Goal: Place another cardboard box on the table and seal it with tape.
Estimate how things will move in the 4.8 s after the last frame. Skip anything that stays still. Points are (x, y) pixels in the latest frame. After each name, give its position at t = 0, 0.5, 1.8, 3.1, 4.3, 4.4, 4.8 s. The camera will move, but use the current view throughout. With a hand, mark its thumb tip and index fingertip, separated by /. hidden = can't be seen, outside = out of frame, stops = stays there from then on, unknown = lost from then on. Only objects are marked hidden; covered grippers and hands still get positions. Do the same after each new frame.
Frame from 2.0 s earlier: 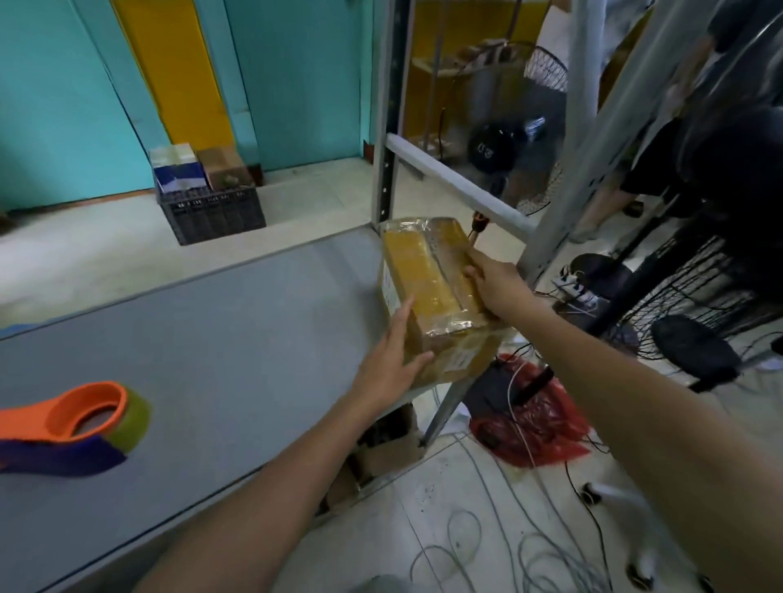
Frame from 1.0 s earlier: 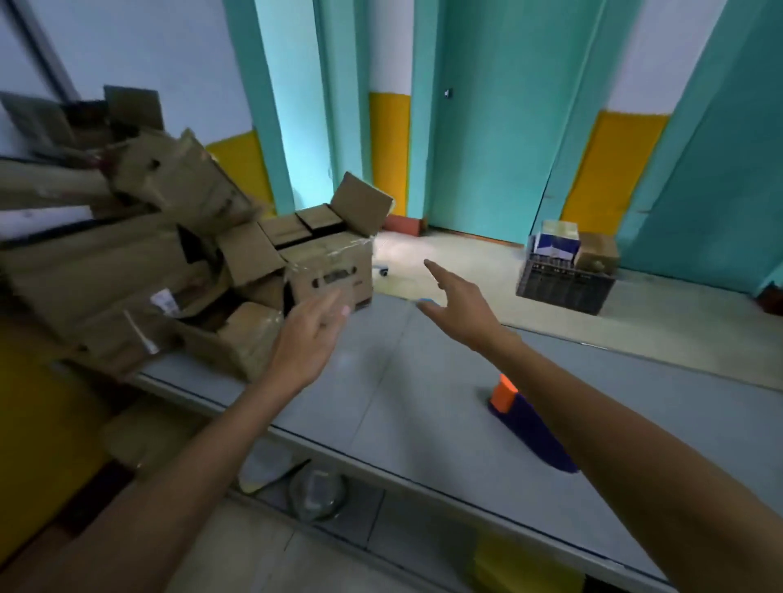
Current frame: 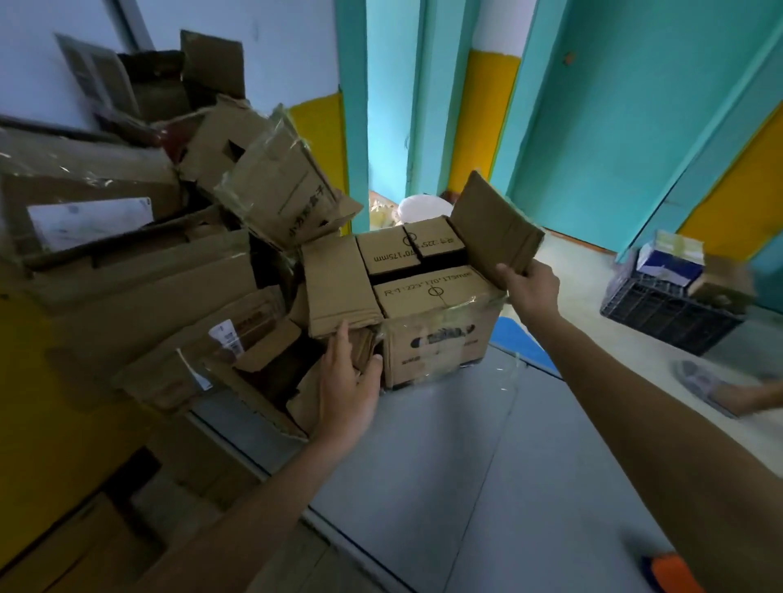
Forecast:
brown printed cardboard box with white label: (422, 300) (480, 417) (520, 416) (634, 546) stops
orange and blue tape dispenser: (673, 575) (673, 575) outside (708, 444) (675, 414) (685, 420) (747, 477)
left hand: (375, 352)/(344, 312) (441, 401)/(442, 338) (533, 459)/(493, 417) (578, 380)/(602, 381) (546, 343)/(567, 364) (549, 345)/(561, 369) (497, 340)/(503, 353)
right hand: (501, 264)/(504, 271) (559, 407)/(572, 375) outside/(760, 581) (781, 548)/(725, 452) (775, 498)/(680, 409) outside/(684, 419) outside/(727, 462)

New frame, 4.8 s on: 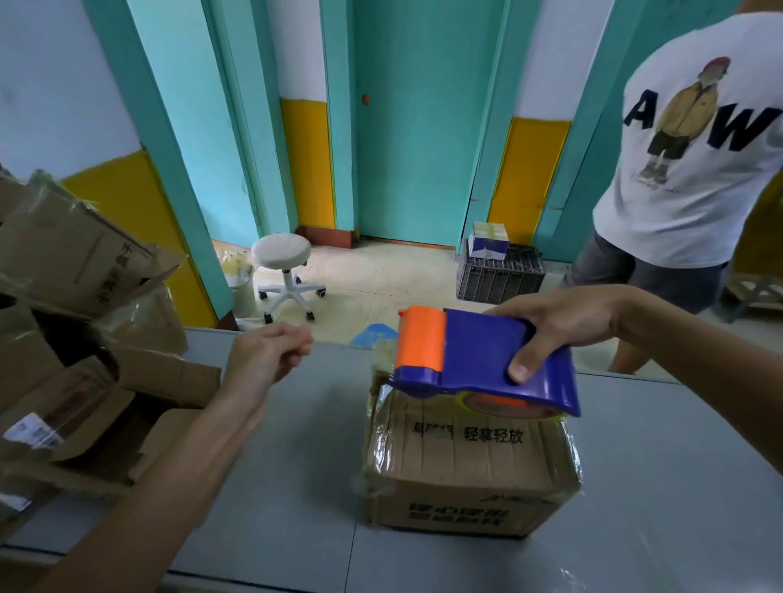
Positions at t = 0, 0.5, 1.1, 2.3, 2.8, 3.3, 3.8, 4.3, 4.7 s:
brown printed cardboard box with white label: (467, 450) (467, 450) (467, 450) (459, 462) (454, 461) (461, 446) (487, 453) (474, 451) (475, 452)
orange and blue tape dispenser: (485, 361) (508, 348) (470, 370) (443, 365) (474, 381) (642, 408) (682, 432) (705, 420) (779, 422)
left hand: (310, 330)/(314, 337) (327, 349)/(331, 357) (335, 404)/(340, 410) (389, 491)/(374, 344) (392, 490)/(387, 367) (403, 491)/(393, 369) (481, 516)/(453, 358) (545, 454)/(500, 360) (545, 457)/(491, 356)
right hand: (516, 379)/(465, 354) (529, 351)/(491, 348) (466, 372)/(458, 372) (432, 366)/(420, 362) (475, 385)/(455, 381) (679, 426)/(600, 400) (712, 451)/(634, 425) (756, 447)/(653, 412) outside/(710, 410)

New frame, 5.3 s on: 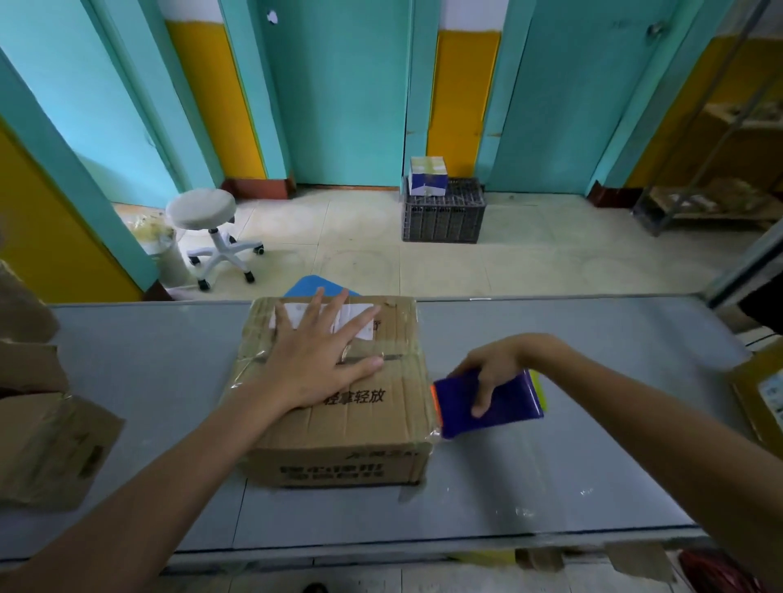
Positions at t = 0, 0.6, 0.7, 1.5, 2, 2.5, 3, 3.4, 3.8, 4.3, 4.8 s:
brown printed cardboard box with white label: (336, 389) (315, 354) (317, 343) (268, 355) (268, 355) (268, 355) (268, 355) (268, 355) (268, 355) (275, 341) (295, 335)
orange and blue tape dispenser: (487, 400) (489, 320) (487, 322) (320, 340) (252, 375) (306, 386) (352, 360) (356, 362) (359, 362) (413, 347) (483, 328)
left hand: (384, 360)/(383, 301) (377, 396)/(401, 316) (328, 397)/(367, 324) (224, 327)/(256, 326) (152, 351)/(157, 365) (170, 394)/(173, 417) (172, 378)/(177, 398) (193, 381)/(201, 404) (209, 343)/(219, 305) (238, 353)/(254, 310) (271, 348)/(276, 303)
right hand: (477, 414)/(453, 392) (474, 330)/(460, 277) (472, 335)/(461, 277) (320, 373)/(285, 309) (252, 397)/(244, 358) (299, 418)/(294, 374) (345, 380)/(337, 348) (341, 388)/(338, 355) (348, 375)/(338, 358) (422, 365)/(394, 345) (494, 347)/(450, 328)

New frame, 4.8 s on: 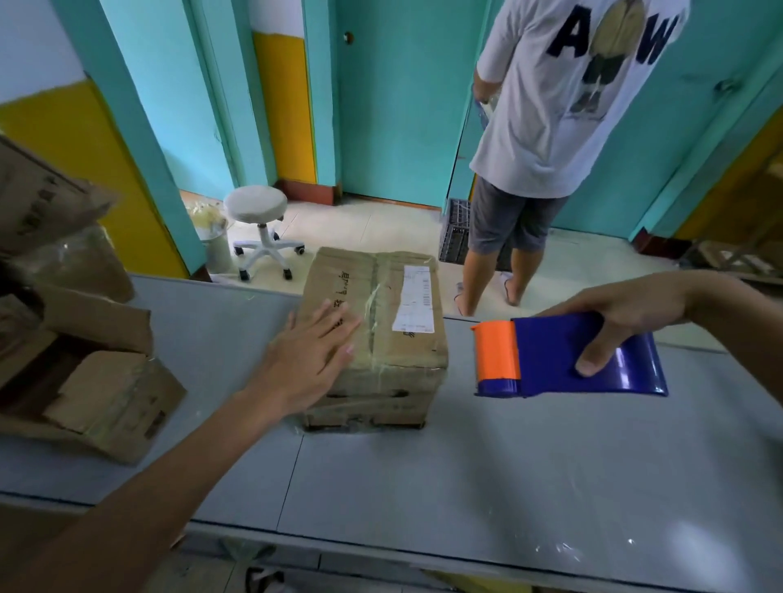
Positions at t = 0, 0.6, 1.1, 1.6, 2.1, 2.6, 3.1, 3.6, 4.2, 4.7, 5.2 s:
orange and blue tape dispenser: (569, 357) (538, 354) (545, 373) (569, 388) (584, 395) (509, 395) (512, 391) (531, 421) (544, 449) stops
left hand: (357, 344)/(356, 304) (364, 352)/(358, 306) (365, 351)/(362, 305) (364, 351)/(363, 305) (366, 349)/(363, 305) (365, 345)/(361, 304) (367, 348)/(364, 303) (317, 290)/(336, 281) (333, 359)/(319, 333) (302, 365)/(309, 329) (344, 367)/(309, 343)
right hand: (585, 378)/(529, 352) (558, 377)/(517, 359) (561, 391)/(524, 377) (586, 405)/(543, 385) (593, 413)/(553, 393) (508, 409)/(480, 390) (489, 393)/(481, 343) (498, 409)/(507, 367) (427, 365)/(435, 346) (441, 372)/(439, 346) (419, 362)/(441, 355)

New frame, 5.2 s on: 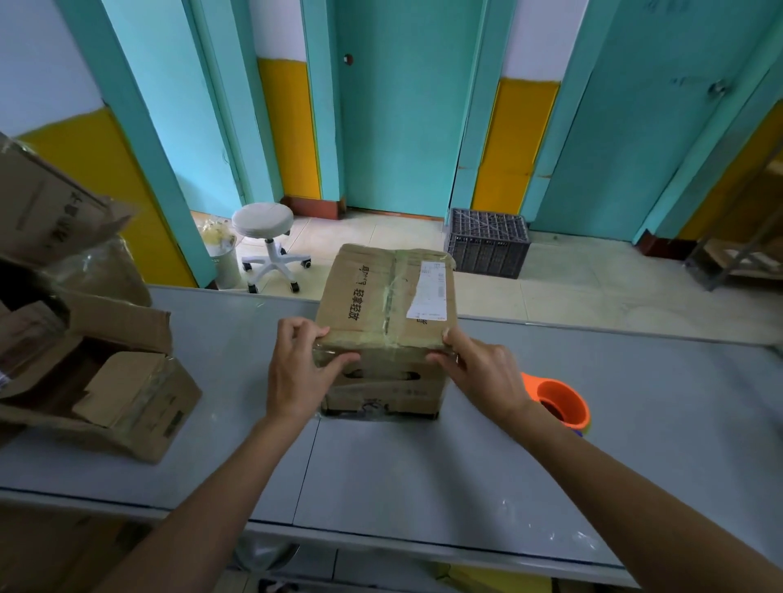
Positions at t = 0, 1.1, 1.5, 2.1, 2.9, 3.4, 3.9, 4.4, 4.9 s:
brown printed cardboard box with white label: (385, 330) (346, 353) (355, 343) (369, 339) (412, 358) stops
orange and blue tape dispenser: (553, 403) (553, 403) (522, 408) (531, 407) (526, 348) (474, 329) (489, 345) (460, 333) (452, 346)
left hand: (355, 359)/(322, 337) (294, 310)/(281, 299) (368, 377)/(340, 316) (364, 369)/(349, 307) (399, 291)/(421, 304) (372, 313)/(385, 316) (314, 344)/(319, 355) (329, 355)/(330, 377) (344, 379)/(339, 396)
right hand: (428, 350)/(449, 344) (415, 320)/(437, 343) (494, 391)/(530, 363) (511, 430)/(520, 363) (524, 373)/(473, 331) (476, 349)/(431, 313) (519, 377)/(472, 348) (476, 360)/(457, 349) (459, 376)/(450, 363)

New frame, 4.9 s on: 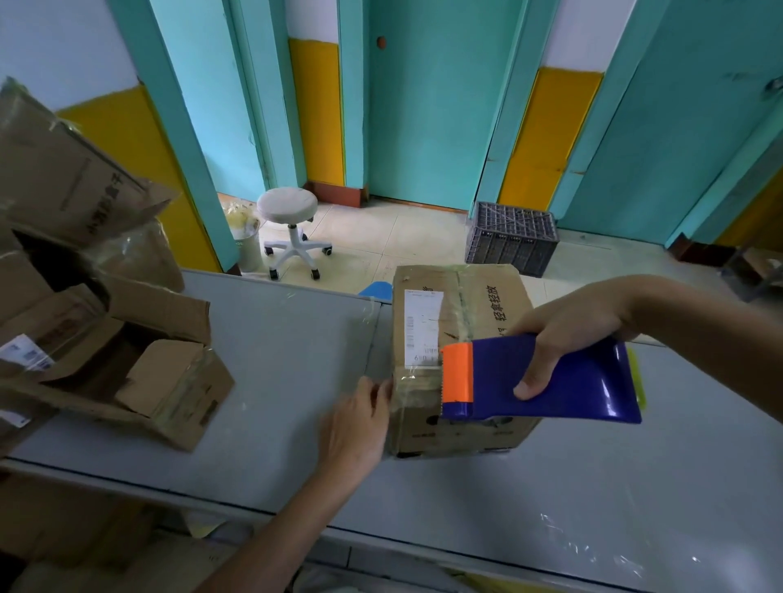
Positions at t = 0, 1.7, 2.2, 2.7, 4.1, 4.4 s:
brown printed cardboard box with white label: (462, 348) (471, 342) (472, 334) (471, 340) stops
orange and blue tape dispenser: (541, 378) (730, 396) (622, 413) (594, 418) (571, 413) (574, 431)
left hand: (384, 385)/(379, 402) (415, 323)/(417, 319) (410, 320)/(415, 320) (420, 324)/(419, 329) (425, 332)/(416, 327) (429, 334)/(418, 321)
right hand: (522, 399)/(505, 381) outside/(708, 387) (629, 435)/(595, 417) (592, 438)/(564, 414) (546, 421)/(547, 379) (550, 461)/(563, 390)

